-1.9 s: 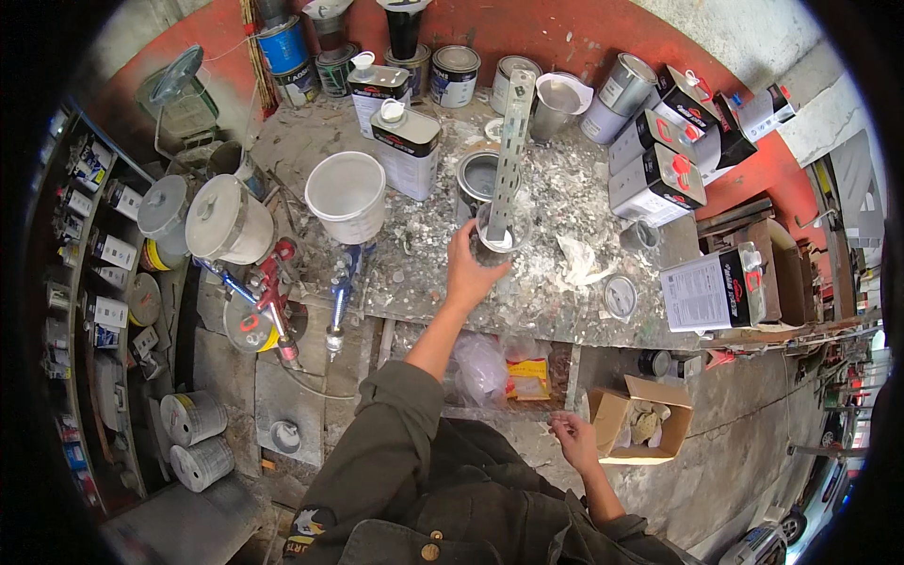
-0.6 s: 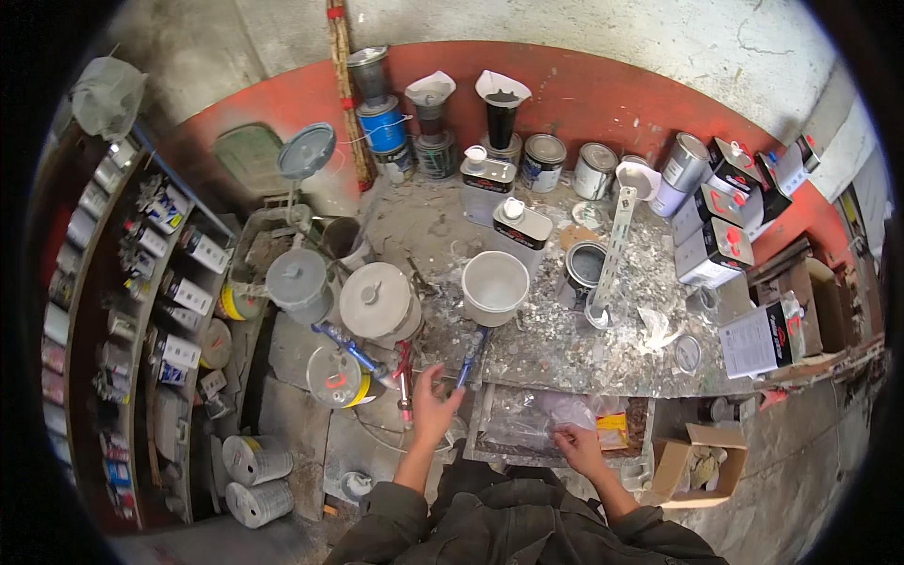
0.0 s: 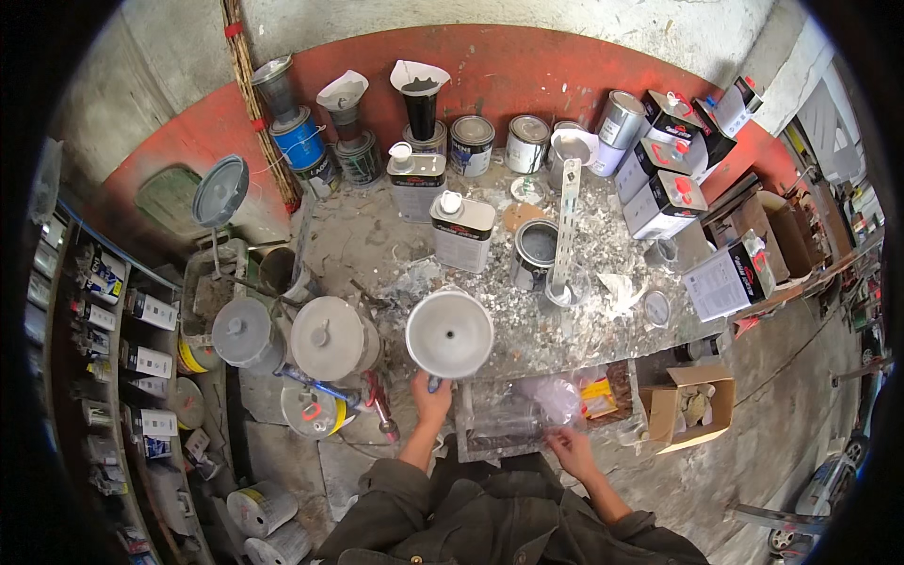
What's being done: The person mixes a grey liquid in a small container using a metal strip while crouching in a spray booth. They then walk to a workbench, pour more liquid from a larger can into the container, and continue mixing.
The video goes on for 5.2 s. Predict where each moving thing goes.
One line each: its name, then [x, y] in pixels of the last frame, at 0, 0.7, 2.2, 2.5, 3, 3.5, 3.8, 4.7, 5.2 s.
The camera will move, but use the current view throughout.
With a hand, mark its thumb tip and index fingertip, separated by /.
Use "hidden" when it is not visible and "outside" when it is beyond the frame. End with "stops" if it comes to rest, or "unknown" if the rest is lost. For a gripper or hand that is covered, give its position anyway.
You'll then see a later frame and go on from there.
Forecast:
clear plastic mixing cup: [562, 292] [562, 292] [558, 292] [590, 312] [633, 338] [634, 346] [650, 351] [658, 346] [665, 336]
perforated metal stirring strip: [566, 226] [566, 226] [555, 227] [607, 242] [762, 284] [746, 295] [673, 266] [667, 271] [676, 253]
blue spray gun with open white cup: [448, 343] [443, 314] stops
left hand: [447, 369]/[441, 369] [446, 356]/[443, 375] [546, 309]/[514, 287] [560, 335]/[534, 306] [591, 354]/[582, 326] [605, 367]/[589, 333] [618, 380]/[598, 343] [602, 389]/[572, 359] [614, 376]/[584, 344]
right hand: [549, 438]/[546, 432] [552, 434]/[550, 427] [642, 379]/[639, 374] [651, 336]/[647, 321] [651, 332]/[648, 323] [641, 346]/[636, 326] [711, 325]/[728, 305] [703, 314]/[729, 309] [721, 299]/[740, 285]

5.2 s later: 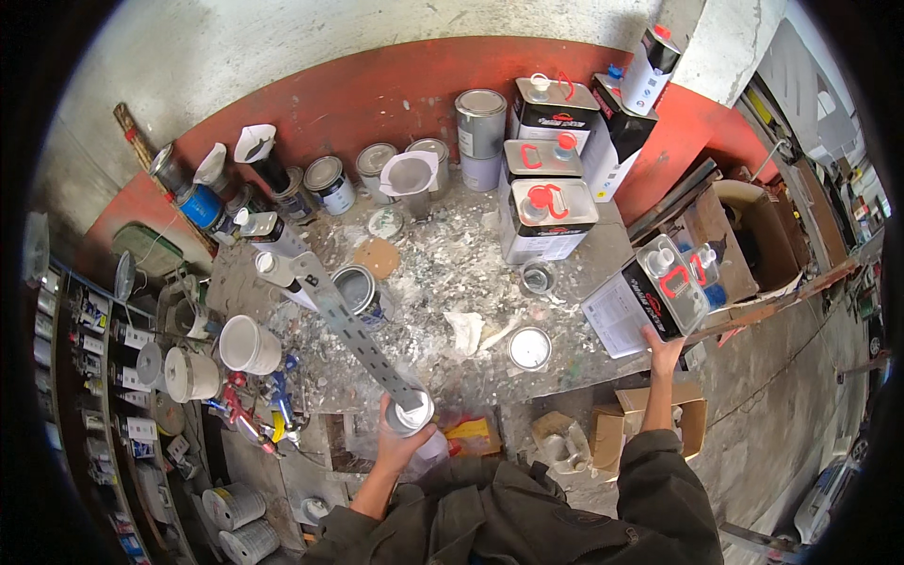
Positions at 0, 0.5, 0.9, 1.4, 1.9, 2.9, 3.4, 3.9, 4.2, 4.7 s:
clear plastic mixing cup: [410, 412] [421, 398] [450, 375] [472, 375] [473, 376] [477, 377] [480, 379] [481, 379] [474, 380] [411, 418]
perforated metal stirring strip: [353, 331] [379, 332] [420, 295] [470, 307] [477, 307] [481, 308] [480, 307] [471, 303] [440, 298] [352, 356]
large rectangular can with red handle and open spout: [644, 301] [636, 308] [607, 368] [553, 394] [548, 390] [553, 388] [555, 387] [569, 389] [598, 379] [651, 284]
left hand: [434, 429]/[404, 391] [444, 412]/[410, 376] [467, 394]/[440, 355] [482, 392]/[455, 356] [479, 392]/[454, 356] [485, 396]/[460, 357] [487, 398]/[464, 358] [496, 402]/[470, 359] [491, 404]/[460, 364] [437, 434]/[407, 397]
right hand: [642, 329]/[678, 309] [639, 329]/[690, 301] [613, 404]/[675, 332] [579, 439]/[611, 349] [582, 434]/[590, 342] unknown

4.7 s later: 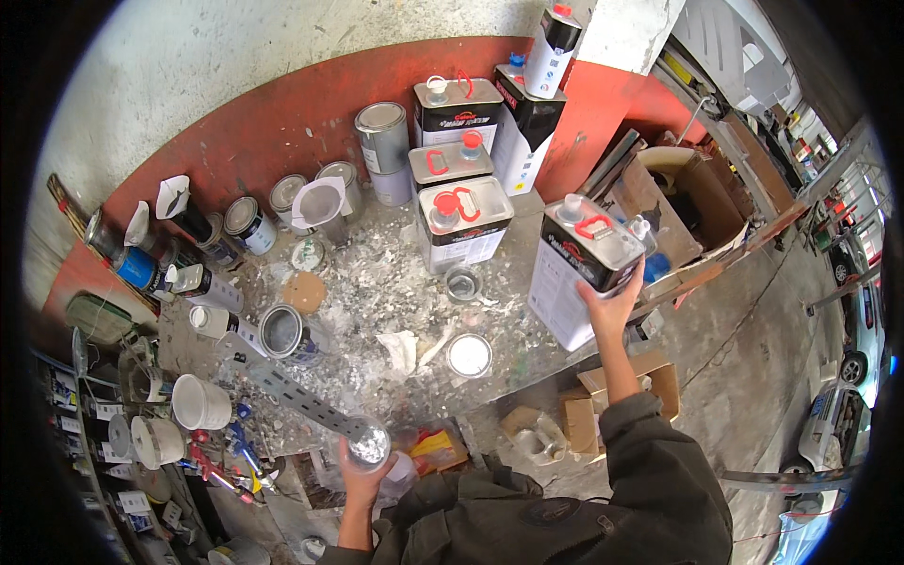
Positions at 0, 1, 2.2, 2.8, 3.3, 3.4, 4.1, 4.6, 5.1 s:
clear plastic mixing cup: [367, 446] [386, 440] [357, 418] [369, 422] [364, 428] [366, 430] [372, 424] [363, 423] [372, 422]
perforated metal stirring strip: [297, 395] [331, 377] [350, 414] [361, 418] [370, 417] [372, 403] [370, 430] [360, 428] [379, 400]
large rectangular can with red handle and open spout: [583, 268] [582, 288] stops
left hand: [395, 458]/[359, 425] [397, 470]/[378, 416] [379, 440]/[340, 396] [388, 440]/[349, 399] [389, 443]/[346, 405] [392, 447]/[347, 404] [387, 439]/[347, 399] [383, 435]/[345, 401] [392, 446]/[350, 401]
right hand: [579, 286]/[642, 255] [352, 427]/[351, 389] [328, 443]/[306, 425] [339, 443]/[306, 423] [339, 430]/[317, 407] [344, 426]/[326, 404] [347, 454]/[315, 439] [341, 453]/[307, 431] [349, 420]/[333, 402]

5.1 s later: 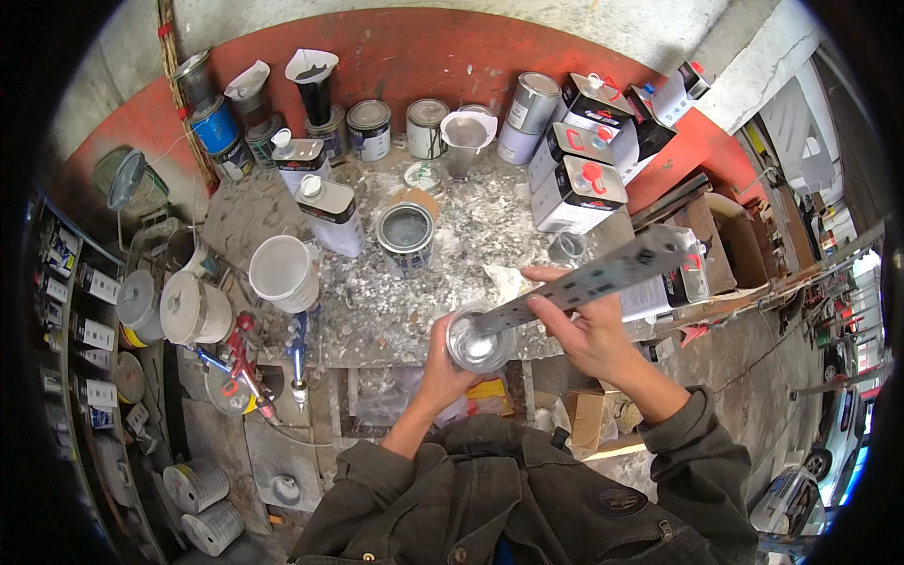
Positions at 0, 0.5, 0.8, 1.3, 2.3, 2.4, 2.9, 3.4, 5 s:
clear plastic mixing cup: [480, 339] [480, 344] [469, 335] [481, 343] [334, 394] [324, 394] [297, 365] hidden hidden
perforated metal stirring strip: [582, 285] [600, 302] [566, 321] [561, 286] [260, 283] [254, 281] [247, 238] hidden hidden
translucent pinkish plastic bag: [451, 410] [451, 410] [451, 410] [451, 410] [409, 398] [404, 395] [394, 387] [398, 378] [397, 372]
left hand: [495, 366]/[462, 314] [498, 366]/[466, 316] [490, 353]/[453, 308] [501, 363]/[470, 313] [373, 418]/[343, 354] [366, 422]/[337, 360] [325, 392]/[319, 356] [323, 358]/[318, 348] [350, 374]/[342, 358]
right hand: [534, 305]/[525, 285] [533, 336]/[515, 317] [512, 346]/[498, 323] [516, 311]/[512, 303] [429, 408]/[429, 402] [430, 398]/[433, 392] [416, 405]/[418, 402] [407, 404]/[407, 398] [394, 401]/[397, 396]

